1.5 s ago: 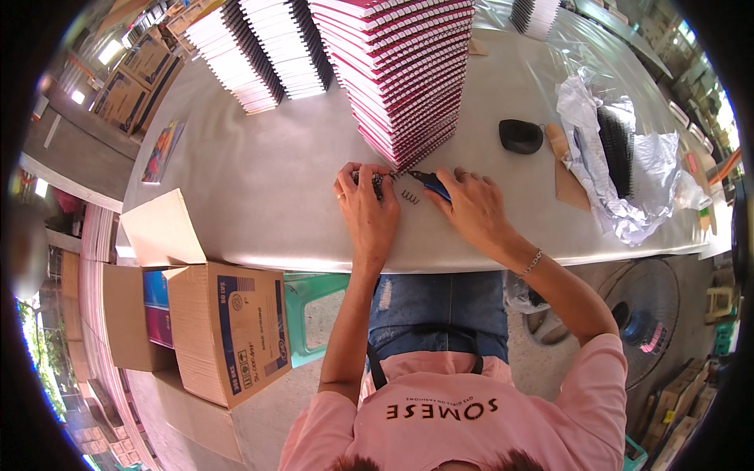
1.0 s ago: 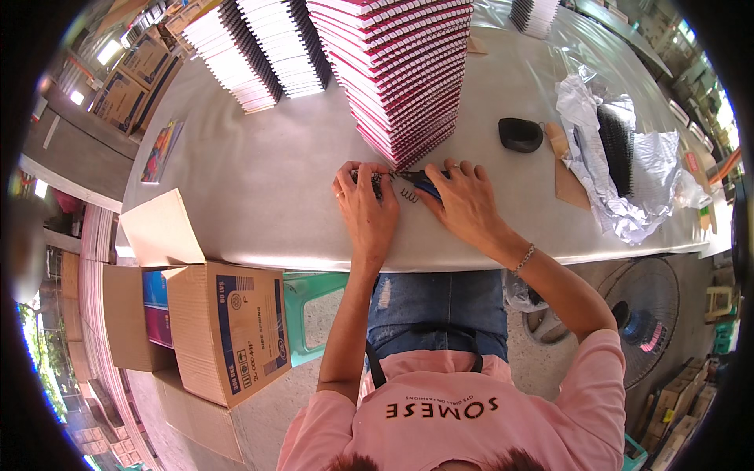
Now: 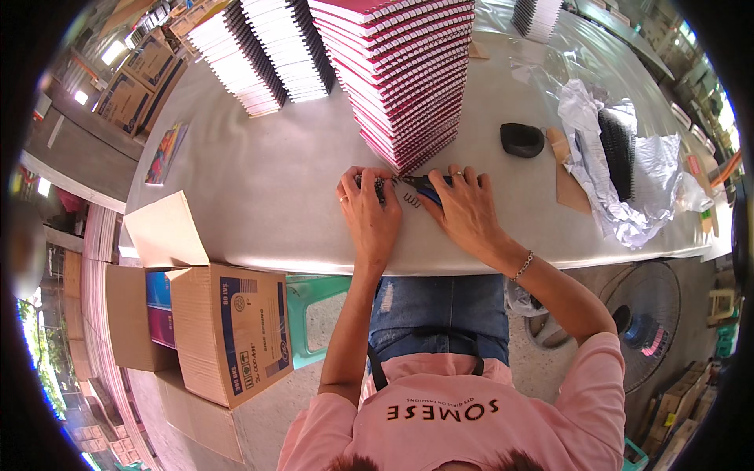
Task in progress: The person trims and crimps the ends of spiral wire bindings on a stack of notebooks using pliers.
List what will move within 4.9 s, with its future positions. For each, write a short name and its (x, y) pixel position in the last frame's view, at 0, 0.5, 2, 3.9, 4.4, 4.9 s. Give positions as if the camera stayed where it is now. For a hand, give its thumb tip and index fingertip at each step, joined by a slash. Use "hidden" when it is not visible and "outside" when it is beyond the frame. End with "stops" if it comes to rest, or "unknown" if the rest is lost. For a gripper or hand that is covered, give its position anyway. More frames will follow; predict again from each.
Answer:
blue-handled cutting pliers: (424, 185) (423, 186) (420, 186) (511, 173) stops
bunch of black spiral wire offcuts: (375, 187) (375, 188) (377, 186) (467, 192) (617, 277) hidden
right hand: (424, 198)/(437, 178) (423, 199)/(437, 178) (420, 196)/(434, 182) (451, 191)/(460, 187) (637, 268)/(626, 265) (586, 277)/(573, 275)

